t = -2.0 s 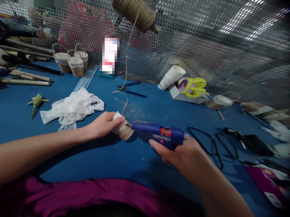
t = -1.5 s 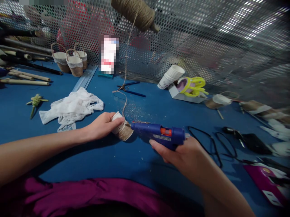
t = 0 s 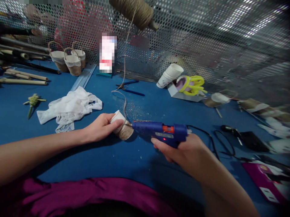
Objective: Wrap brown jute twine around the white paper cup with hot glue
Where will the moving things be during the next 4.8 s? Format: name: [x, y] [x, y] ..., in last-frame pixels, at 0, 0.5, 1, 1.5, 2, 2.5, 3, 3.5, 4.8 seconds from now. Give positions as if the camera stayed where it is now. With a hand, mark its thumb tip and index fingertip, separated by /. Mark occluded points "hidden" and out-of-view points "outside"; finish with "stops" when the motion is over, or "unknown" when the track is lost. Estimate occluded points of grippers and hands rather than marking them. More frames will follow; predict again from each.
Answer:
blue hot glue gun: [161, 132] [163, 131] [163, 129] [162, 128] [163, 128] [162, 128] [157, 136] [162, 127] [158, 102]
left hand: [123, 121]/[122, 128] [123, 123]/[123, 129] [123, 124]/[123, 129] [123, 122]/[123, 129] [123, 122]/[123, 128] [123, 121]/[124, 128] [125, 119]/[129, 127] [124, 121]/[124, 129] [122, 125]/[121, 130]
right hand: [152, 140]/[168, 153] [152, 138]/[171, 154] [153, 137]/[167, 152] [153, 138]/[171, 155] [152, 136]/[169, 153] [151, 135]/[164, 148] [150, 144]/[159, 152] [151, 135]/[169, 152] [155, 105]/[159, 112]

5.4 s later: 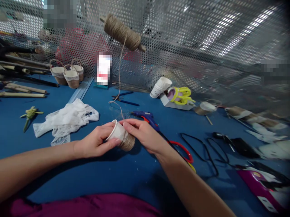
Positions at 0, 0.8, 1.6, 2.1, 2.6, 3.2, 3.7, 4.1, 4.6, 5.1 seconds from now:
twine-wrapped white paper cup: [122, 136] [120, 139] [121, 139] [121, 140] [118, 131] [118, 128] [118, 128] [118, 129] [120, 138] [120, 138]
brown jute twine strand: [121, 108] [130, 107] [128, 110] [128, 111] [122, 110] [121, 108] [121, 107] [119, 109] [121, 115] [124, 115]
left hand: [119, 140]/[116, 146] [120, 134]/[122, 141] [118, 137]/[121, 142] [117, 139]/[116, 149] [115, 131]/[118, 135] [118, 134]/[119, 128] [118, 135]/[120, 128] [117, 127]/[118, 125] [120, 140]/[122, 138] [120, 140]/[121, 138]
right hand: [123, 123]/[120, 126] [128, 122]/[130, 125] [126, 125]/[127, 129] [125, 126]/[128, 130] [127, 133]/[123, 128] [124, 132]/[122, 129] [124, 136]/[123, 124] [121, 138]/[122, 124] [125, 128]/[125, 128] [123, 131]/[128, 133]

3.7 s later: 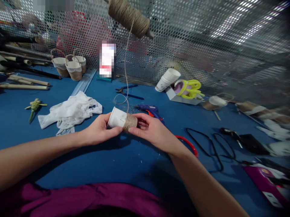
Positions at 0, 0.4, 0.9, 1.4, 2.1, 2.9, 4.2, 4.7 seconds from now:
twine-wrapped white paper cup: [123, 121] [123, 122] [125, 131] [125, 132] [125, 131] [124, 129] stops
blue hot glue gun: [150, 110] [150, 110] [150, 110] [150, 110] [150, 110] [151, 111] [160, 133] [161, 135]
brown jute twine strand: [126, 99] [124, 102] [127, 108] [130, 108] [128, 108] [123, 109] stops
left hand: [123, 128]/[125, 122] [122, 121]/[123, 119] [125, 134]/[127, 132] [125, 134]/[127, 131] [127, 133]/[126, 132] [125, 136]/[126, 131] stops
right hand: [129, 129]/[128, 117] [126, 132]/[127, 117] [130, 121]/[130, 121] [129, 124]/[133, 127] [127, 124]/[131, 128] [153, 117]/[154, 117] [149, 138]/[160, 147] [150, 143]/[165, 155]

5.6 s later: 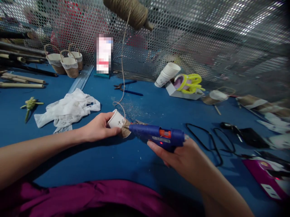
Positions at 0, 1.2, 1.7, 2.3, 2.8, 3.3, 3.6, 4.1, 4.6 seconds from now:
blue hot glue gun: [159, 136] [160, 129] [161, 130] [162, 132] [161, 134] [161, 128] [159, 127] [159, 134] [162, 130]
right hand: [149, 142]/[160, 152] [150, 139]/[171, 156] unknown

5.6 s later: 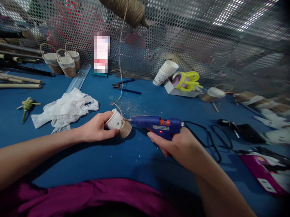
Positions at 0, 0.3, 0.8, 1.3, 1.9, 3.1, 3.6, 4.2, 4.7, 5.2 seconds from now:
twine-wrapped white paper cup: [119, 124] [119, 124] [119, 124] [121, 129] [122, 129] [123, 130] [123, 129] [119, 114] [120, 114] [121, 116]
blue hot glue gun: [156, 124] [155, 123] [158, 101] [151, 105] stops
brown jute twine strand: [118, 105] [118, 105] [118, 105] [118, 105] [131, 100] [127, 106] [126, 106] [119, 103] [120, 101] [116, 99]
left hand: [118, 131]/[121, 124] [118, 132]/[121, 125] [118, 132]/[121, 125] [120, 137]/[124, 133] [123, 136]/[123, 130] [122, 136]/[125, 128] [120, 130]/[123, 131] [118, 111]/[121, 111] [119, 113]/[123, 111] [120, 118]/[125, 117]

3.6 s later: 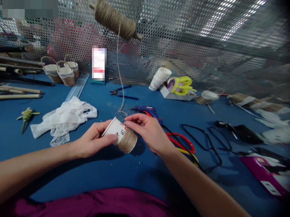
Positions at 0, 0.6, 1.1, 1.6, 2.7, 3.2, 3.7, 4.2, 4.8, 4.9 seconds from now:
twine-wrapped white paper cup: [121, 136] [117, 121] [118, 121] [119, 122] [119, 131] [119, 133] [118, 130] stops
blue hot glue gun: [148, 112] [148, 112] [148, 112] [148, 112] [149, 112] [154, 103] [160, 120] [155, 131] [154, 135] [154, 136]
brown jute twine strand: [124, 112] [117, 110] [118, 108] [114, 106] [114, 115] stops
left hand: [118, 136]/[122, 137] [115, 118]/[118, 118] [116, 120]/[120, 117] [118, 125]/[123, 123] [121, 131]/[120, 132] [119, 129]/[120, 134] [117, 124]/[118, 130] stops
right hand: [124, 123]/[125, 121] [121, 128]/[125, 109] [120, 130]/[125, 113] [121, 131]/[127, 113] [158, 107]/[157, 115] [156, 115]/[160, 107] [148, 133]/[144, 130] [146, 141]/[157, 150] [146, 145]/[151, 147] [146, 146]/[148, 145]

